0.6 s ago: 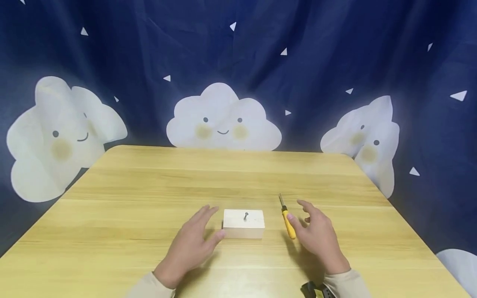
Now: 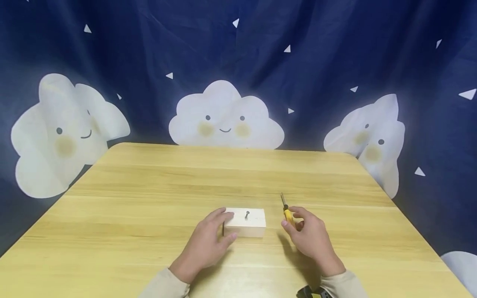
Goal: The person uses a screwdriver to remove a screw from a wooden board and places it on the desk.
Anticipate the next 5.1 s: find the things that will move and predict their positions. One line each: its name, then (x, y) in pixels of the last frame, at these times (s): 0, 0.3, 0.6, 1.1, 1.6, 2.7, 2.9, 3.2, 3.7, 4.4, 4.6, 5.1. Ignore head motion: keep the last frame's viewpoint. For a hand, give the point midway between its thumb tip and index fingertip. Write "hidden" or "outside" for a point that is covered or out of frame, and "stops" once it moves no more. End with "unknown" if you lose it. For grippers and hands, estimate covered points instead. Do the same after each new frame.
yellow-handled screwdriver: (288, 214) (288, 214) (288, 214) (288, 214) (287, 213) (294, 197) (296, 198) (301, 201) (303, 199) (291, 194) (289, 193) (277, 195)
right hand: (285, 216) (285, 221) (287, 224) (288, 228) (292, 223) (312, 201) (317, 198) (327, 196) (330, 192) (311, 188) (308, 185) (293, 186)

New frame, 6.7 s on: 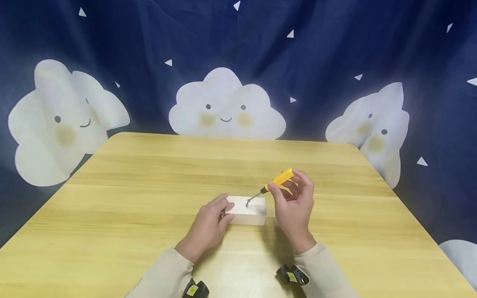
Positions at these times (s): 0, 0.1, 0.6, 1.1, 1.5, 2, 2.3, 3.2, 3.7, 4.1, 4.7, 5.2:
yellow-handled screwdriver: (271, 185) (271, 185) (269, 185) (267, 183) (264, 182) (265, 181) (265, 182) (265, 182) (264, 181) (263, 181) (259, 179) (259, 180)
right hand: (279, 179) (279, 178) (277, 178) (273, 177) (267, 176) (270, 173) (271, 173) (270, 173) (269, 172) (266, 170) (262, 164) (260, 165)

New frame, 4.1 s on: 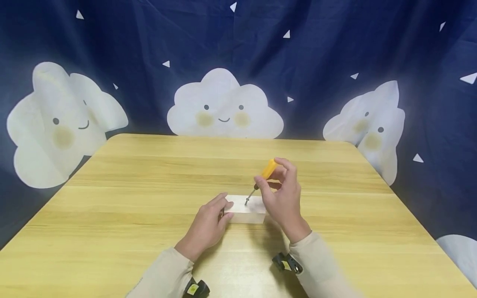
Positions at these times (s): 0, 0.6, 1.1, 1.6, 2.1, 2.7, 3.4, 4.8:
right hand: (264, 169) (260, 163) (258, 164) (253, 164) (252, 164) (254, 160) (253, 162) (248, 163)

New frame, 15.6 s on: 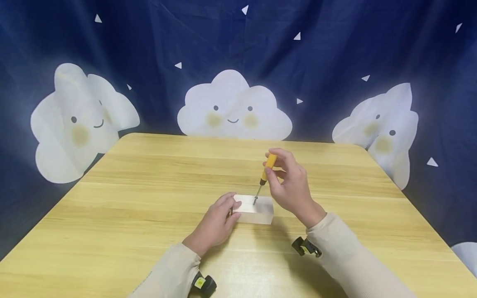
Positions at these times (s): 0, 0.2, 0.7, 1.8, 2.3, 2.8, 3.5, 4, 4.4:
yellow-handled screwdriver: (265, 175) (265, 175) (266, 175) (293, 173) (297, 183) (297, 189) stops
left hand: (237, 215) (237, 214) (238, 214) (247, 200) (259, 194) (258, 203) (258, 201) (260, 203) (256, 203)
right hand: (267, 160) (267, 160) (268, 159) (292, 168) (296, 184) (295, 190) stops

